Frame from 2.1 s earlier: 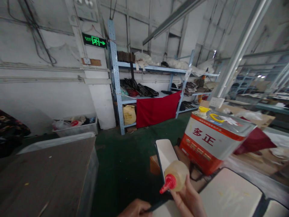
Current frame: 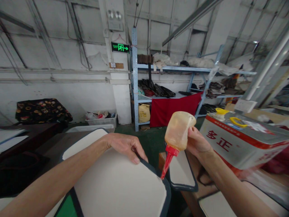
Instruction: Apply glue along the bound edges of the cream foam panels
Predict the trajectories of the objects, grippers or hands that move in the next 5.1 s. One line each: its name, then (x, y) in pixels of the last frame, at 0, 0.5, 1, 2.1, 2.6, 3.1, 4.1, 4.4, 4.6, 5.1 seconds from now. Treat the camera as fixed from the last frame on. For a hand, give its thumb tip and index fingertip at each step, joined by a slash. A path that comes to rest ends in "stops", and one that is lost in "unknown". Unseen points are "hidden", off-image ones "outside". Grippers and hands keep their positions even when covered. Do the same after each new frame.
glue squeeze bottle with red nozzle: (178, 133) (182, 134) (192, 135) (195, 150) (197, 150) (199, 150) (176, 138) (173, 138) (172, 139) (175, 143)
cream foam panel with dark bound edge: (115, 184) (108, 182) (107, 176) (104, 181) (104, 175) (110, 171) (121, 168) (120, 169) (118, 170) (120, 172)
left hand: (140, 167)/(149, 167) (136, 160)/(144, 162) (130, 150)/(139, 151) (126, 150)/(134, 151) (124, 145)/(132, 143) (124, 140)/(129, 138) (120, 140)/(121, 139) (118, 140)/(119, 140) (118, 140)/(117, 141) (123, 137)/(122, 138)
right hand: (187, 130)/(183, 129) (190, 132)/(186, 127) (197, 138)/(198, 127) (196, 154)/(191, 140) unknown

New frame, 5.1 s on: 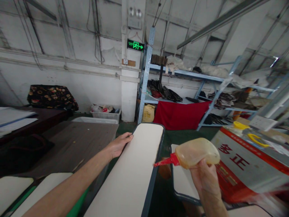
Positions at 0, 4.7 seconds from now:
glue squeeze bottle with red nozzle: (194, 153) (160, 151)
cream foam panel with dark bound edge: (131, 173) (137, 138)
left hand: (137, 136)/(134, 137) (125, 144)/(127, 144)
right hand: (200, 157)/(200, 150) (167, 150)/(160, 146)

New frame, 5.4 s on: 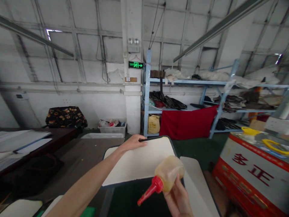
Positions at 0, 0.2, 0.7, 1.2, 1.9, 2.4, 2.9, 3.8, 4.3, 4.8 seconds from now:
glue squeeze bottle with red nozzle: (168, 174) (177, 176) (195, 145) (199, 151) (205, 161) (206, 165) (202, 165) (197, 164) (187, 160) (181, 162)
cream foam panel with dark bound edge: (140, 161) (131, 160) (120, 176) (119, 178) (117, 178) (114, 176) (113, 177) (123, 179) (122, 182) (120, 187)
left hand: (147, 144)/(149, 143) (142, 144)/(144, 144) (131, 154)/(139, 151) (130, 154)/(139, 152) (129, 154)/(137, 152) (127, 153)/(134, 152) (126, 152)/(133, 150) (128, 154)/(132, 155) (127, 155)/(126, 156) (125, 155)/(124, 157)
right hand: (176, 174)/(170, 171) (187, 173)/(180, 171) (199, 147)/(200, 142) (201, 154)/(204, 149) (207, 166)/(207, 153) (208, 169)/(207, 153) unknown

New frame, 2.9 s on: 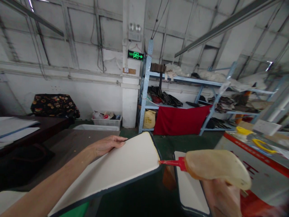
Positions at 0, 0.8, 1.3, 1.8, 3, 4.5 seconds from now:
glue squeeze bottle with red nozzle: (205, 160) (201, 160) (189, 155) (182, 157) (185, 165) (186, 158)
cream foam panel with dark bound edge: (113, 170) (122, 173) (121, 175) (119, 180) (127, 175) (128, 162)
left hand: (127, 146)/(133, 143) (129, 148)/(131, 149) (127, 148)/(125, 149) (125, 149)/(123, 151) (132, 141)/(128, 144) (128, 136)/(124, 138)

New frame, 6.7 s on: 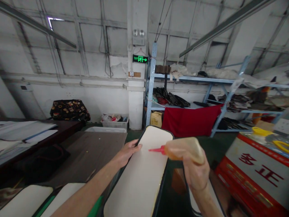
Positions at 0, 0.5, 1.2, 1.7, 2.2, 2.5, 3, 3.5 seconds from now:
glue squeeze bottle with red nozzle: hidden (187, 147) (190, 159) (187, 157) (182, 165) (178, 168) (171, 172) (165, 154)
cream foam panel with dark bound edge: (140, 175) (140, 173) (131, 172) (131, 174) (129, 172) (126, 170) (120, 164) (115, 163)
left hand: (145, 146)/(146, 142) (142, 145)/(143, 142) (132, 144)/(133, 141) (132, 144)/(132, 142) (129, 143)/(129, 141) (125, 142)/(126, 140) (118, 140)/(117, 139) (112, 140)/(110, 139)

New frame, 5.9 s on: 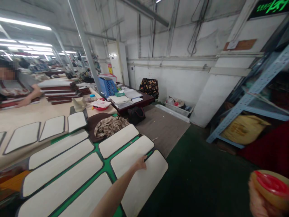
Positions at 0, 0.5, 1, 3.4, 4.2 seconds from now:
left hand: (150, 158)/(150, 155) (141, 168)/(144, 158) (143, 161)/(147, 155) outside outside

